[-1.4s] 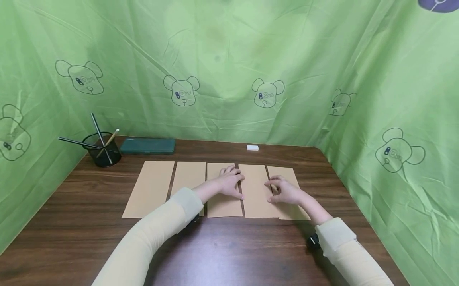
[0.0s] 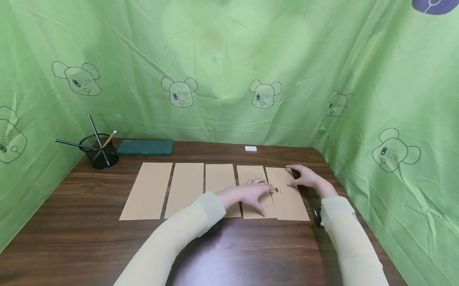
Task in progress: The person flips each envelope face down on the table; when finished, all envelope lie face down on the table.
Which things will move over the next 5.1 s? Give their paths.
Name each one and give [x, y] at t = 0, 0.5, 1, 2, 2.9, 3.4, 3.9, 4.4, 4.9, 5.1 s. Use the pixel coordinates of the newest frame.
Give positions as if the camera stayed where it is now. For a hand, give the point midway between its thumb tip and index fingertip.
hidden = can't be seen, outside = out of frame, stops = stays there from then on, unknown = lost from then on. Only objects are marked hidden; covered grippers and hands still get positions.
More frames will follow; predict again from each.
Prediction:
brown paper envelope: [287, 192] [287, 192] [286, 192] [289, 193] [286, 195] [285, 194] [287, 193] [289, 192] [299, 188] [302, 186]
right hand: [288, 176] [286, 176] [287, 174] [291, 171] [283, 179] [275, 186] [275, 186] [280, 183] [293, 177] [299, 174]

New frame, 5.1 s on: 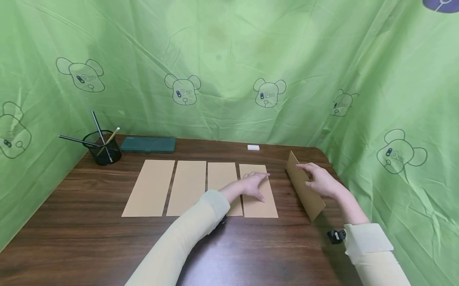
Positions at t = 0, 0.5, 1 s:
brown paper envelope: [305, 186] [299, 186] [294, 189]
right hand: [302, 174] [304, 175] [297, 182]

